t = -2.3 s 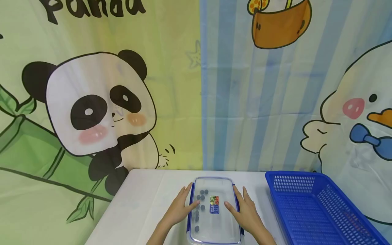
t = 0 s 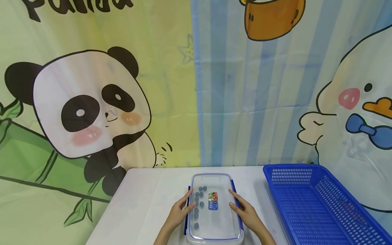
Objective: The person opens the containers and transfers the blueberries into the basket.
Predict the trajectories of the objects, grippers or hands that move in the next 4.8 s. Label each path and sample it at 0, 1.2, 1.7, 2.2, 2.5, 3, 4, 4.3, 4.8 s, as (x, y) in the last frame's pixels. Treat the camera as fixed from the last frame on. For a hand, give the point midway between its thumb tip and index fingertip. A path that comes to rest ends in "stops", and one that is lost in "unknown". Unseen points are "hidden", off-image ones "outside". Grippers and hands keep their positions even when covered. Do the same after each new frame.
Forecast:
clear plastic lid with label: (213, 206) (213, 206) (213, 206) (213, 206) (213, 206) (213, 206) (213, 205) (213, 203) (208, 196)
left hand: (192, 197) (192, 197) (193, 197) (191, 198) (192, 198) (193, 198) (192, 196) (191, 195) (185, 187)
right hand: (228, 198) (230, 200) (229, 201) (230, 200) (230, 200) (230, 199) (230, 198) (230, 197) (226, 190)

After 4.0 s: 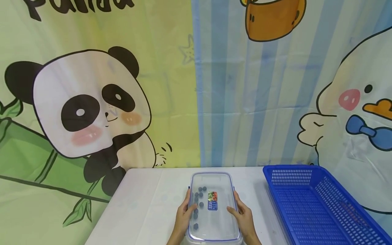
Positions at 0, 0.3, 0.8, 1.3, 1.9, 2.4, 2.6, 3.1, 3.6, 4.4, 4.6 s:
clear plastic lid with label: (213, 206) (213, 204) (207, 196) (159, 194) (145, 208) (149, 211) stops
left hand: (192, 197) (191, 196) (185, 187) (140, 186) (127, 199) (132, 204) (132, 205) (133, 207) (147, 197) (190, 200) (191, 200)
right hand: (230, 199) (230, 197) (226, 191) (178, 189) (160, 205) (165, 209) (165, 210) (164, 211) (170, 209) (232, 200) (233, 200)

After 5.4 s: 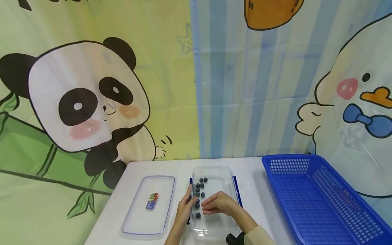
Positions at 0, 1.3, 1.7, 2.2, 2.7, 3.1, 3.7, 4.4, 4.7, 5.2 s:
blueberry: (198, 216) (198, 216) (196, 215) (200, 210) (236, 189) (286, 185) (297, 206) (294, 209) hidden hidden
right hand: (201, 208) (197, 215) (195, 216) (199, 210) (237, 190) (285, 187) (298, 207) (298, 209) (298, 201) (251, 181)

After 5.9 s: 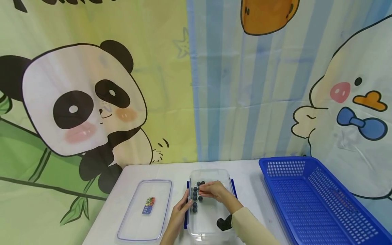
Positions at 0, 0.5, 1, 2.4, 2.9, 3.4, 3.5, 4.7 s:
blueberry: (200, 198) (200, 198) (200, 199) (200, 198) (201, 197) (211, 180) (216, 177) (290, 198)
right hand: (199, 189) (201, 197) (200, 198) (200, 199) (200, 198) (212, 181) (218, 178) (292, 200)

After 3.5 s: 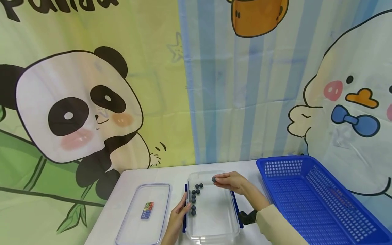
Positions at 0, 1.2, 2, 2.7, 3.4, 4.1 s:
blueberry: (214, 179) (288, 197) (282, 202) stops
right hand: (215, 180) (291, 199) (291, 198) (227, 174) (199, 188) (199, 192)

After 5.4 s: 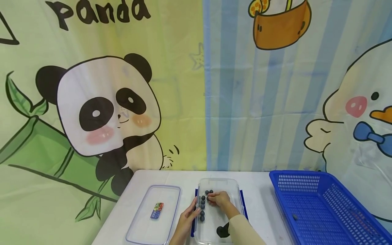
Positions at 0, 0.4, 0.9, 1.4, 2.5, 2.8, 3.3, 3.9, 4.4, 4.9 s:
blueberry: (208, 198) (212, 188) (274, 185) (299, 208) (307, 219) hidden hidden hidden hidden hidden
right hand: (207, 198) (213, 187) (273, 185) (299, 209) (307, 220) (294, 197) (225, 198) (204, 212) (205, 215) (204, 218)

